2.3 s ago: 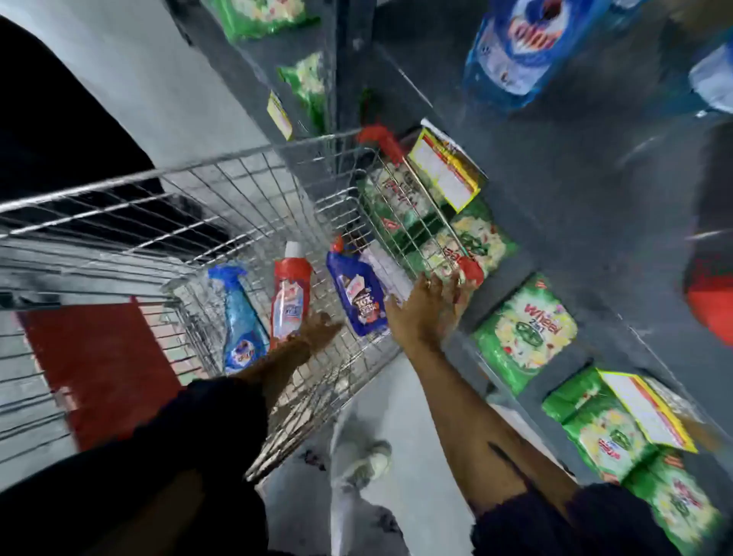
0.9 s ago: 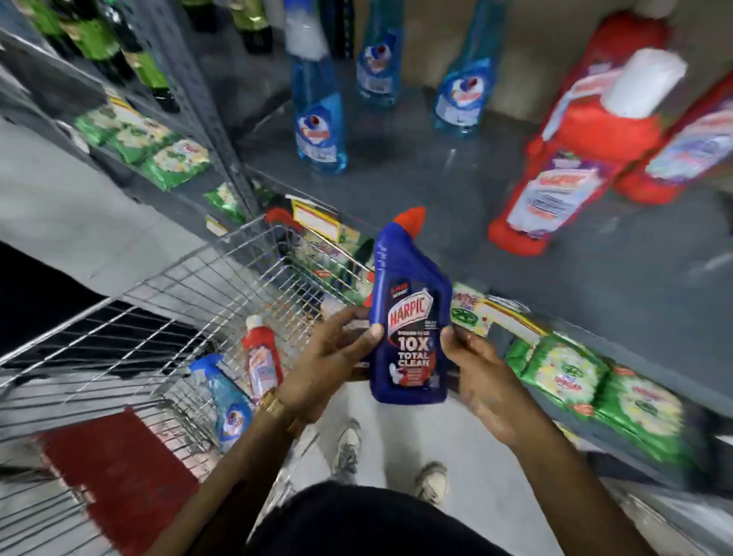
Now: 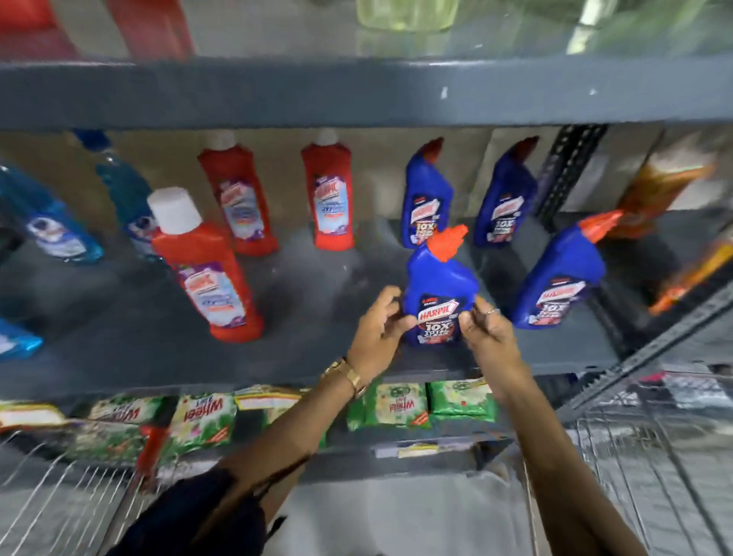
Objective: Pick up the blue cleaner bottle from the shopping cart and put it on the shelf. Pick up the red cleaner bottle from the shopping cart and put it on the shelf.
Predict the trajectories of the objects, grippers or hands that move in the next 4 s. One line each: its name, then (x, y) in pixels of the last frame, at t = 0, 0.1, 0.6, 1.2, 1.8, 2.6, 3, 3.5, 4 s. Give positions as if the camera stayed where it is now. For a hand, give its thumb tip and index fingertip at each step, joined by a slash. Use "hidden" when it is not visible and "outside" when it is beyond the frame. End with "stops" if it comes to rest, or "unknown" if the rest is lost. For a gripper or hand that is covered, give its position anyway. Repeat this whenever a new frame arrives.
blue Harpic cleaner bottle: (439, 295) (444, 290) (457, 285) stops
red Harpic cleaner bottle: hidden hidden outside outside outside outside (173, 502) (284, 378) (340, 283)
left hand: (416, 318)/(407, 307) (425, 312)/(414, 300) (404, 335)/(393, 304) outside outside outside (146, 527)/(178, 514) (267, 395)/(277, 391) (325, 301)/(331, 292)
right hand: (457, 316)/(453, 295) (464, 313)/(461, 291) (482, 338)/(472, 326) (36, 547)/(60, 547) outside outside (213, 497)/(195, 504) (319, 388)/(300, 393) (361, 299)/(354, 287)

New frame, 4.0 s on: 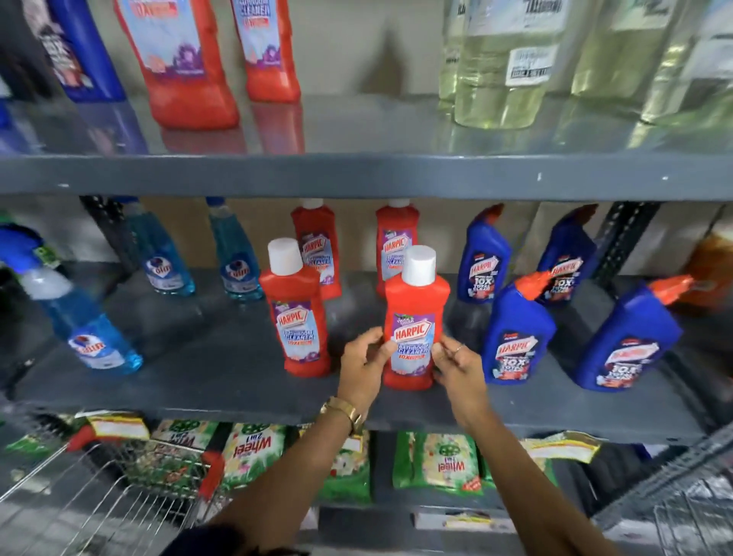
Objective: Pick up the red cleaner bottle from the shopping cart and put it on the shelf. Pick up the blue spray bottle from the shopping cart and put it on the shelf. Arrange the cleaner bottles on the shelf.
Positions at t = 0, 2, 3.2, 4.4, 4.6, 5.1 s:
red Harpic cleaner bottle: (413, 326) hidden (428, 318) (428, 318) (428, 318) (420, 318)
blue Colin spray bottle: hidden outside (163, 473) (199, 313) stops
left hand: (400, 341)/(403, 335) outside (145, 500)/(169, 481) (227, 362)/(162, 339) (246, 356)/(172, 331) (238, 364)/(173, 334)
right hand: (429, 343)/(421, 332) outside (205, 481)/(198, 476) (252, 384)/(260, 402) (339, 366)/(402, 357) (371, 362)/(419, 348)

